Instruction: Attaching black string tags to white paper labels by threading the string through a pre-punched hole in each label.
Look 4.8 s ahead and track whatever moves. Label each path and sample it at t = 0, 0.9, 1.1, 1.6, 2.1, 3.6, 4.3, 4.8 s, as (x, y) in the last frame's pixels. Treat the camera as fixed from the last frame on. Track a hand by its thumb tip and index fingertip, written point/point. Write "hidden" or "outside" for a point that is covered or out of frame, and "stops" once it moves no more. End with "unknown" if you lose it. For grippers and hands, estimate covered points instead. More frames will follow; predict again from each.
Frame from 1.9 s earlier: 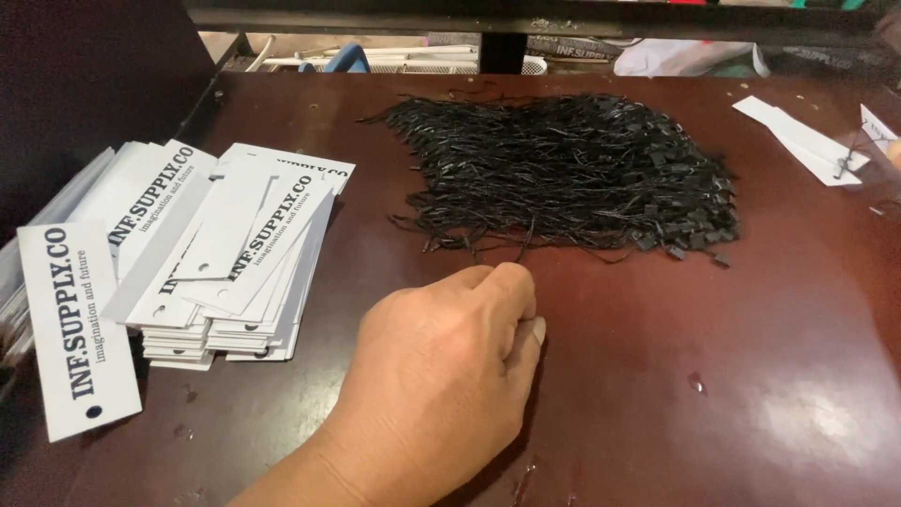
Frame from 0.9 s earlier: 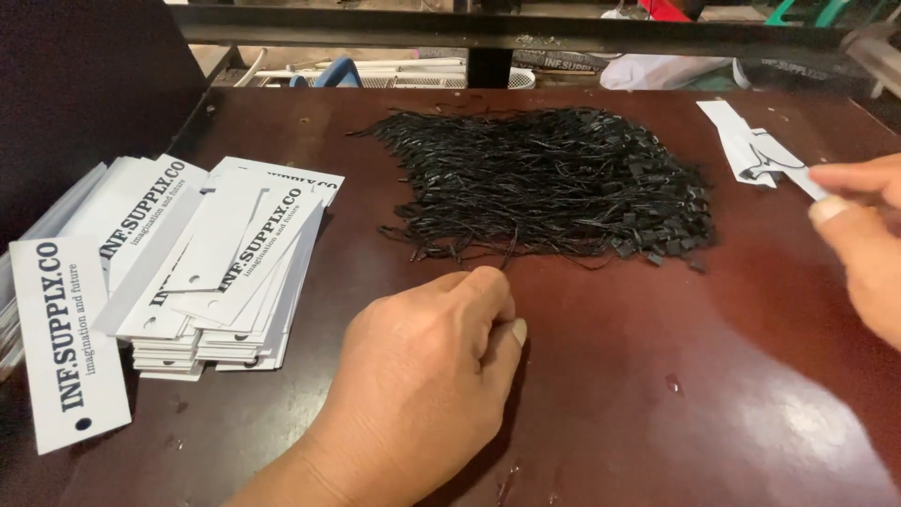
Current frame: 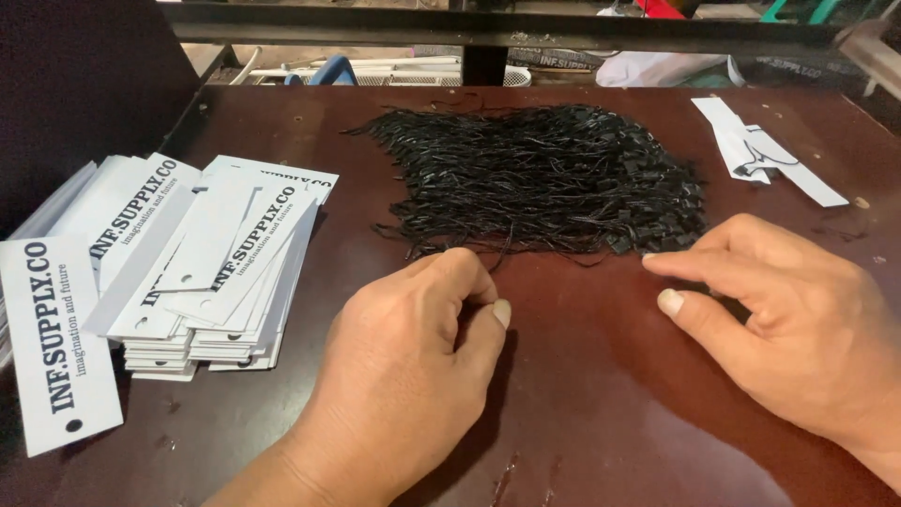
white printed paper label: (208, 238) (208, 238) (208, 238) (208, 238) (208, 238) (208, 238) (265, 205) (227, 155)
black string tag: hidden (667, 265) (660, 267) (666, 255) (733, 231) (567, 303) stops
left hand: (493, 306)/(474, 325) (495, 310)/(475, 327) (500, 316)/(474, 336) (615, 292)/(611, 257) (638, 263)/(617, 276) (543, 281)/(535, 259) (244, 210)/(223, 221) (190, 159)/(175, 165)
right hand: (674, 287)/(651, 264) (677, 279)/(673, 277) (689, 266)/(679, 276) (697, 257)/(695, 244) (784, 222)/(770, 208) (567, 311)/(566, 325) (577, 305)/(578, 325) (579, 303)/(576, 321)

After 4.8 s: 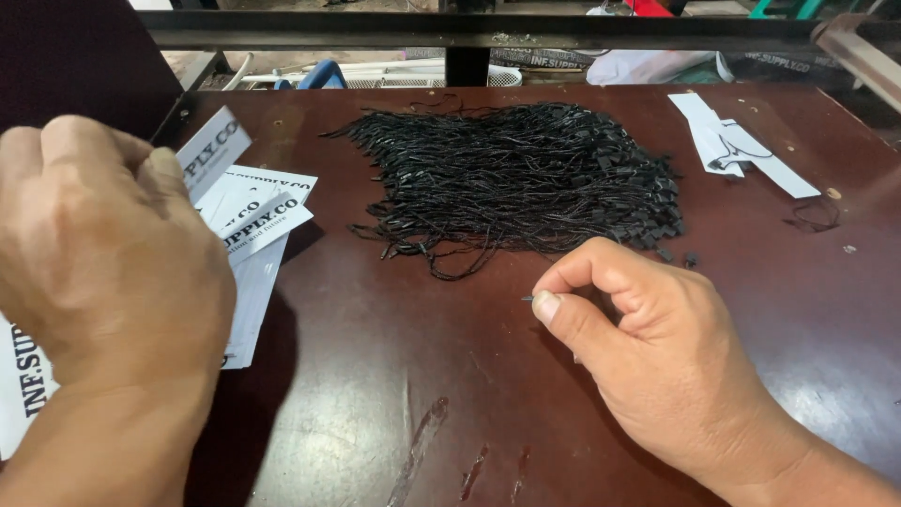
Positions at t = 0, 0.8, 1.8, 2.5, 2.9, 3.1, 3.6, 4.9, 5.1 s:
white printed paper label: (197, 162) (573, 247) (521, 281) (588, 330) (595, 343) (596, 342) (605, 356) (619, 386) (623, 386)
black string tag: (532, 299) (627, 235) (573, 283) (583, 267) (577, 274) (572, 274) (561, 272) hidden hidden
left hand: (162, 167)/(146, 173) (533, 264)/(535, 275) (487, 219)/(481, 227) (557, 287)/(585, 288) (558, 312)/(583, 299) (577, 303)/(587, 304) (553, 277)/(560, 294) (556, 298)/(547, 308) (555, 288)/(548, 303)
right hand: (550, 300)/(548, 318) (635, 232)/(631, 244) (583, 276)/(585, 291) (594, 259)/(601, 276) (590, 262)/(593, 277) (587, 265)/(586, 283) (574, 276)/(571, 298) (570, 275)/(560, 308) (567, 268)/(550, 310)

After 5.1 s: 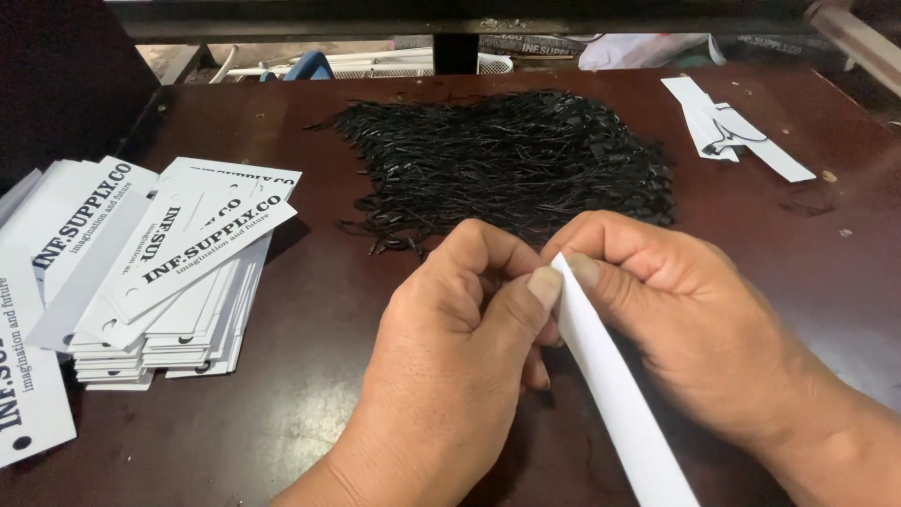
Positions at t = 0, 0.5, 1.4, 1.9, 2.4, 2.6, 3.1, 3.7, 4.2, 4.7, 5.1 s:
white printed paper label: (619, 383) (599, 375) (838, 237) (820, 185) (807, 150) (824, 149) (819, 143) stops
black string tag: hidden hidden (825, 174) (798, 164) (782, 159) stops
black string tag: hidden hidden hidden hidden hidden hidden hidden (623, 253) (623, 253) (642, 253) (625, 267)
left hand: (548, 280)/(541, 296) (546, 270)/(523, 277) (563, 300)/(533, 313) (586, 325)/(568, 303) (576, 319)/(561, 303) (557, 298)/(548, 295) (467, 236)/(463, 251) (452, 247)/(452, 258) (460, 251)/(457, 267) (462, 256)/(461, 273) (487, 276)/(480, 283)
right hand: (560, 259)/(544, 303) (598, 244)/(537, 270) (824, 176)/(836, 157) unknown

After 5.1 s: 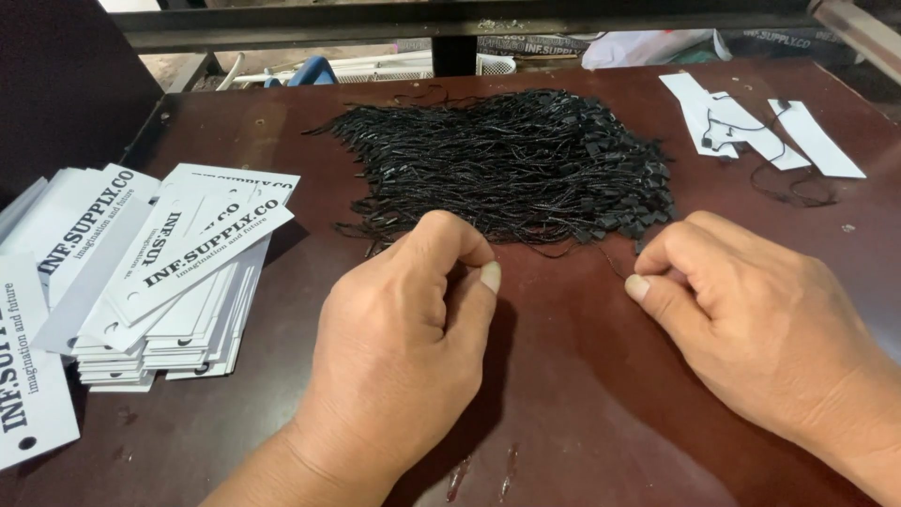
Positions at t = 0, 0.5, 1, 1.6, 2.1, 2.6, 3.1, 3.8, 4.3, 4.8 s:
white printed paper label: (203, 259) (203, 259) (203, 259) (203, 259) (203, 259) (203, 259) (203, 259) (220, 191) (231, 198) (220, 194)
black string tag: (619, 263) (630, 246) (633, 241) (708, 209) (702, 241) (557, 277) (551, 287) (535, 289) stops
left hand: (477, 273)/(470, 281) (570, 296)/(562, 276) (620, 254)/(610, 246) (571, 215)/(573, 220) (487, 212)/(499, 218) (547, 270)/(522, 259) (555, 261)/(538, 238) (220, 203)/(212, 223) (229, 202)/(220, 227) (212, 196)/(191, 239)
right hand: (649, 278)/(664, 294) (664, 260)/(675, 257) (639, 254)/(652, 241) (742, 206)/(753, 194) (768, 237)/(752, 226) (580, 293)/(554, 249) (532, 307)/(527, 313) (549, 297)/(554, 314) stops

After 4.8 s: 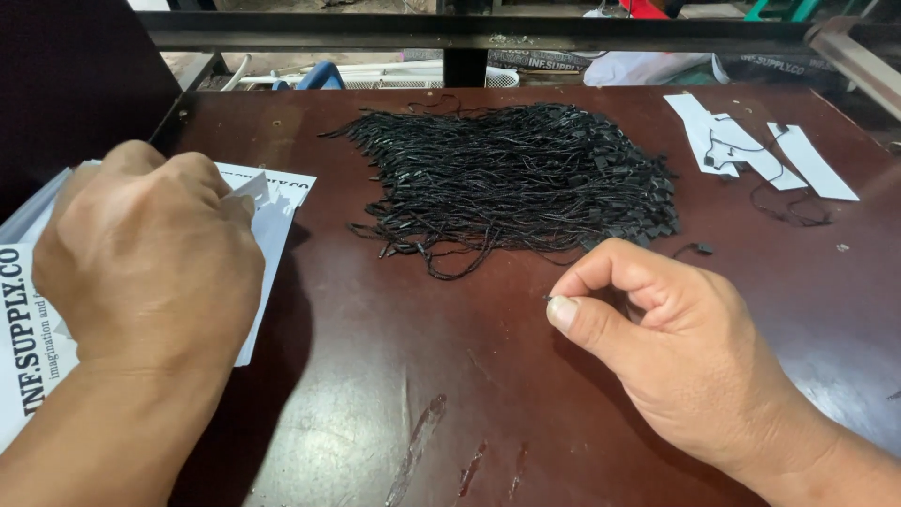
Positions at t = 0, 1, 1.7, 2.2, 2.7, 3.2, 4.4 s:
white printed paper label: (242, 193) (492, 283) (582, 343) (575, 339) (571, 296) (611, 365) (538, 352)
black string tag: (548, 297) (562, 287) (600, 261) (601, 257) (588, 261) (582, 274) (576, 276)
left hand: (231, 195)/(209, 236) (442, 266)/(483, 281) (551, 349)/(574, 337) (578, 314)/(581, 296) (568, 307)/(592, 281) (569, 289)/(583, 282) (553, 279)/(571, 279)
right hand: (561, 305)/(564, 325) (567, 295)/(572, 308) (599, 267)/(598, 262) (602, 263)/(603, 265) (590, 271)/(595, 280) (584, 278)/(583, 297) (590, 275)/(592, 293)

